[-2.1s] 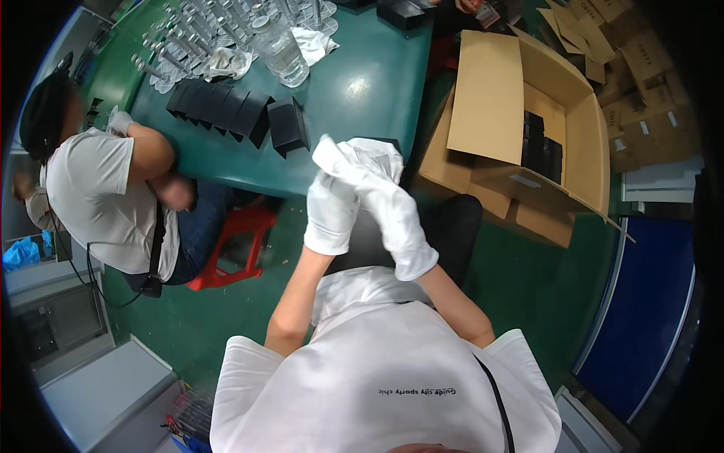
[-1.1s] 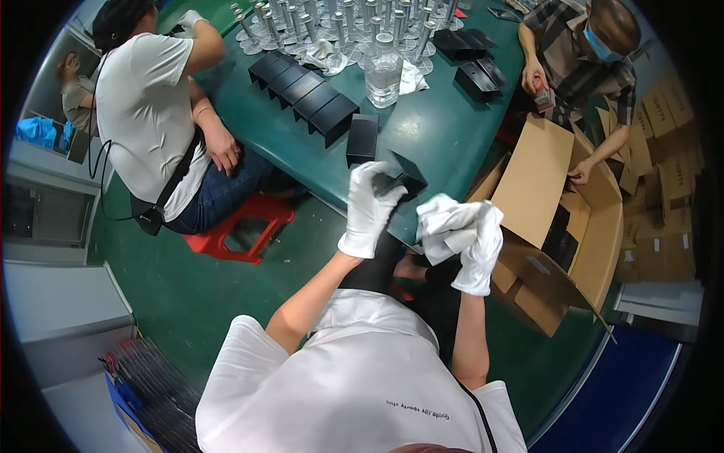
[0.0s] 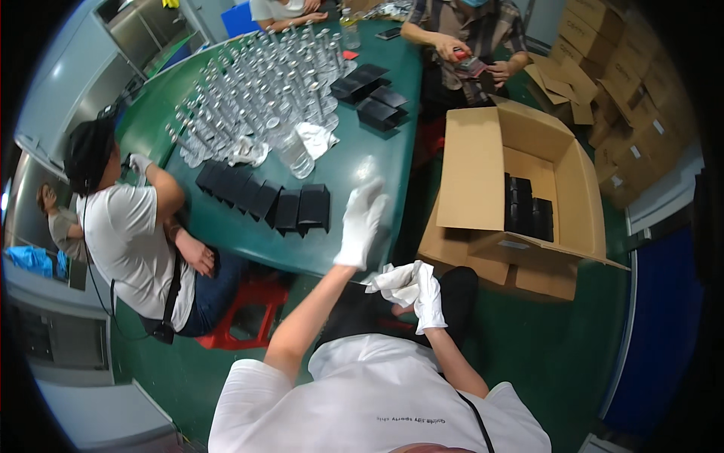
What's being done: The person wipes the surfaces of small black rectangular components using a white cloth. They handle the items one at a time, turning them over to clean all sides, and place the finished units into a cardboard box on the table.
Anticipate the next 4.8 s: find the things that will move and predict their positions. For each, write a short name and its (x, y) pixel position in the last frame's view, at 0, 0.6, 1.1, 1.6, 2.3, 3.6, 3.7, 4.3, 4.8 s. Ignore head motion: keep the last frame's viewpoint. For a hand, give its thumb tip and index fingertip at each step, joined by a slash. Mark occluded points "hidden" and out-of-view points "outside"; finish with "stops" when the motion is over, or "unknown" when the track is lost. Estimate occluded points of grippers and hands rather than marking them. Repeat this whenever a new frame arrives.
white cloth: (396, 282) (443, 286) (427, 285) (417, 298) (416, 283) (382, 245) (385, 248) (337, 309) (338, 246)
black rectangular component: (377, 114) (370, 103) (361, 132) (327, 172) (333, 249) (374, 280) (375, 281) (363, 262) (358, 260)
black rectangular component: (389, 100) (384, 108) (372, 150) (370, 202) (362, 199) stops
left hand: (387, 198)/(377, 181) (388, 112)/(374, 86) (371, 155)/(375, 128) (339, 205)/(372, 178) (378, 330)/(376, 312) (384, 302)/(382, 284) (384, 301)/(382, 284) (378, 297)/(373, 285) (330, 272)/(337, 257)
right hand: (422, 267)/(407, 273) (439, 295)/(440, 278) (433, 290)/(433, 281) (439, 284)/(427, 287) (443, 262)/(412, 257) (413, 261)/(399, 254) (412, 264)/(396, 256) (360, 321)/(355, 307) (330, 268)/(324, 250)

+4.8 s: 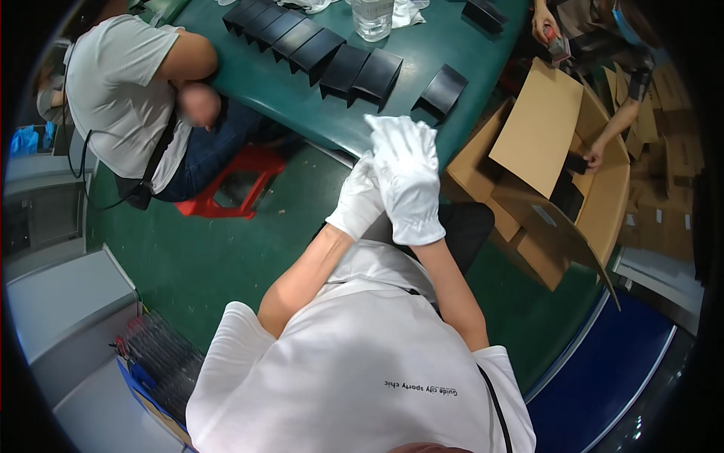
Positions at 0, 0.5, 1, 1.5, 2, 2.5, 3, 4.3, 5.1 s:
white cloth: (399, 131) (426, 189) (480, 160) (426, 146) (450, 208) (464, 194) (428, 69) (494, 137) (392, 181)
black rectangular component: (404, 155) (402, 151) (423, 146) (418, 177) (366, 66) (330, 50) stops
black rectangular component: (441, 92) (441, 92) (441, 92) (441, 92) (441, 92) (441, 92) hidden (459, 144) (439, 142)
left hand: (368, 157)/(384, 142) (420, 209)/(414, 195) (414, 172)/(430, 156) (409, 173)/(415, 170) (348, 92)/(345, 72) (314, 106)/(308, 95) (396, 92)/(428, 91) (446, 165)/(455, 159) (410, 184)/(415, 179)
right hand: (379, 154)/(379, 129) (437, 198)/(425, 182) (485, 182)/(489, 154) (428, 181)/(427, 162) (478, 206)/(454, 199) (477, 188)/(473, 182) (412, 91)/(417, 70) (500, 163)/(488, 146) (396, 208)/(390, 184)

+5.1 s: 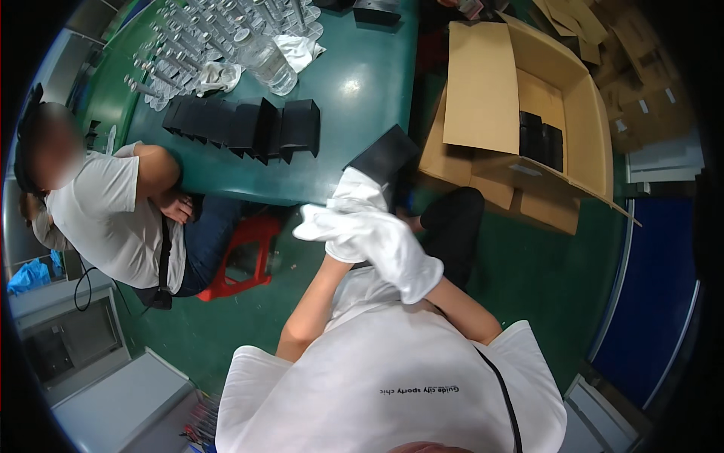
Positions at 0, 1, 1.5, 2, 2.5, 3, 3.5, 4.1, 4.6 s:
white cloth: (337, 222) (432, 153) (364, 157) (428, 212) (402, 225) (411, 235) (422, 226) (411, 236) (457, 195)
black rectangular component: (382, 159) (360, 162) (379, 185) (346, 132) (326, 133) stops
black rectangular component: hidden hidden hidden (377, 13) (377, 13) (377, 13) (382, 11) (334, 50) (372, 126)
left hand: (371, 209)/(375, 201) (370, 181)/(364, 169) (379, 179)/(370, 178) (352, 169)/(344, 160) (367, 157)/(368, 177) (402, 23)/outside (382, 7)/outside (336, 46)/(336, 28) (365, 127)/(371, 114)
right hand: (350, 243)/(336, 226) (438, 155)/(425, 143) (385, 166)/(369, 151) (447, 183)/(434, 188) (409, 203)/(402, 220) (417, 217)/(410, 227) (426, 212)/(420, 215) (419, 225)/(412, 224) (464, 190)/(460, 180)

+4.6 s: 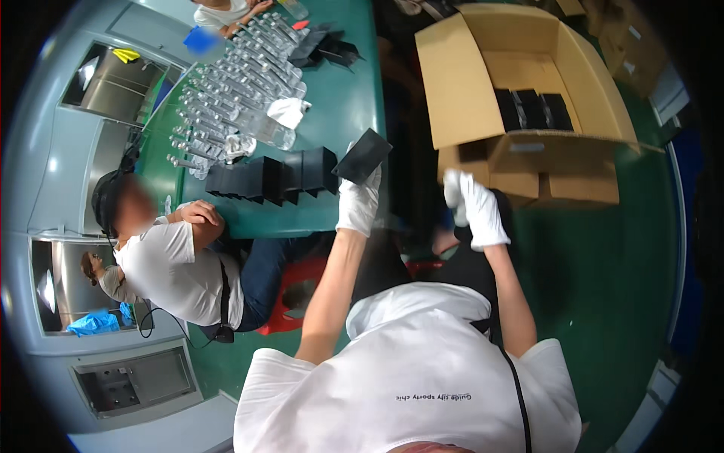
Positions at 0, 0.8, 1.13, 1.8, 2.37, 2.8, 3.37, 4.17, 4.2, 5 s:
white cloth: (456, 195) (444, 245) (382, 202) (383, 185) (382, 170) (378, 228) (355, 181) (371, 210) (378, 210) (392, 198)
black rectangular component: (362, 156) (374, 199) (377, 229) (398, 216) (386, 204) (374, 187) (370, 187) (366, 187) (363, 193) (379, 210)
left hand: (350, 159)/(355, 146) (367, 208)/(378, 198) (382, 233)/(388, 220) (374, 238)/(402, 257) (358, 206)/(380, 191) (359, 206)/(380, 199) (334, 208)/(359, 188) (353, 215)/(348, 208) (350, 213)/(346, 205) (369, 201)/(361, 208)
right hand: (459, 187)/(457, 179) (451, 231)/(463, 203) (387, 217)/(382, 192) (400, 173)/(389, 175) (390, 172)/(386, 166) (385, 255)/(374, 244) (356, 220)/(343, 204) (387, 212)/(382, 206) (396, 202)/(393, 203) (399, 202)/(393, 191)

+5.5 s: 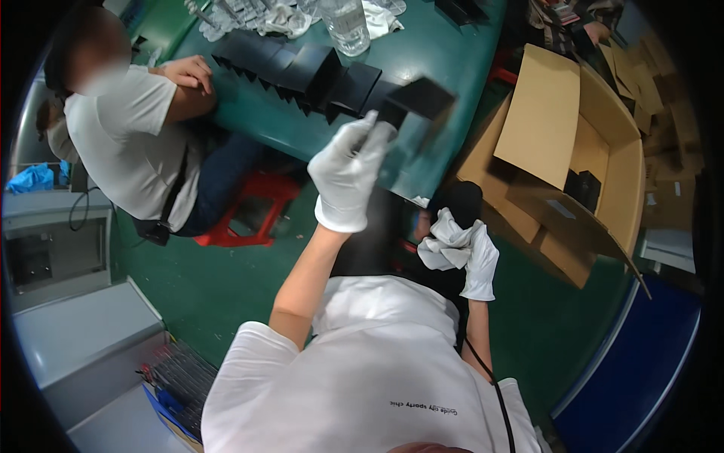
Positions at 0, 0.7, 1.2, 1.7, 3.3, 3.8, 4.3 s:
white cloth: (446, 241) (420, 237) (439, 214) (462, 206) (496, 179) (422, 258) (438, 152)
black rectangular component: (416, 104) (342, 87) stops
black rectangular component: hidden (468, 4) (473, 9) (483, 58) (447, 192) (447, 168) hidden
left hand: (383, 133)/(378, 127) (326, 158)/(324, 154) (452, 26)/(471, 6) (475, 75)/(470, 66) (452, 206)/(455, 195) (421, 144)/(431, 146) (424, 152)/(434, 157)
right hand: (478, 229)/(467, 227) (442, 229)/(436, 222) (446, 224)/(435, 224) (478, 208)/(471, 199) (474, 209)/(480, 187) (448, 253)/(438, 231) (429, 176)/(429, 156)

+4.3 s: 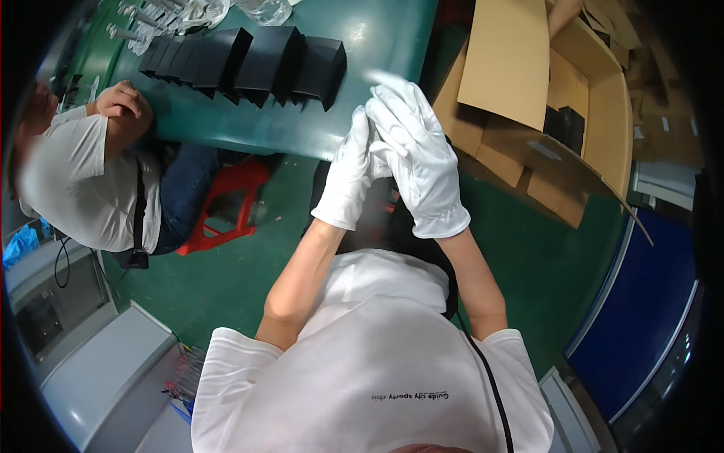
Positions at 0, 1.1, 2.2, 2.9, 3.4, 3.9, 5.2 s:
white cloth: (387, 113) (437, 93) (399, 177) (392, 144) (376, 122) (334, 111) (337, 108)
black rectangular component: (222, 61) (222, 61) (222, 61) (222, 61) (222, 61) (222, 61) (170, 29)
black rectangular component: (269, 62) (269, 62) (269, 62) (269, 62) (269, 62) (269, 62) (191, 26)
black rectangular component: hidden (389, 121) (313, 66) (367, 89) (348, 77) (306, 70) (317, 62)
left hand: (372, 115)/(389, 117) (373, 127)/(393, 132) (322, 110)/(301, 93) (361, 127)/(348, 106) (326, 123)/(326, 107) (283, 126)/(277, 113) (151, 60)/(154, 58)
right hand: (381, 142)/(377, 119) (406, 147)/(442, 100) (437, 154)/(399, 146) (425, 123)/(401, 102) (396, 93)/(379, 77) (352, 90)/(341, 73) (346, 95)/(337, 76)

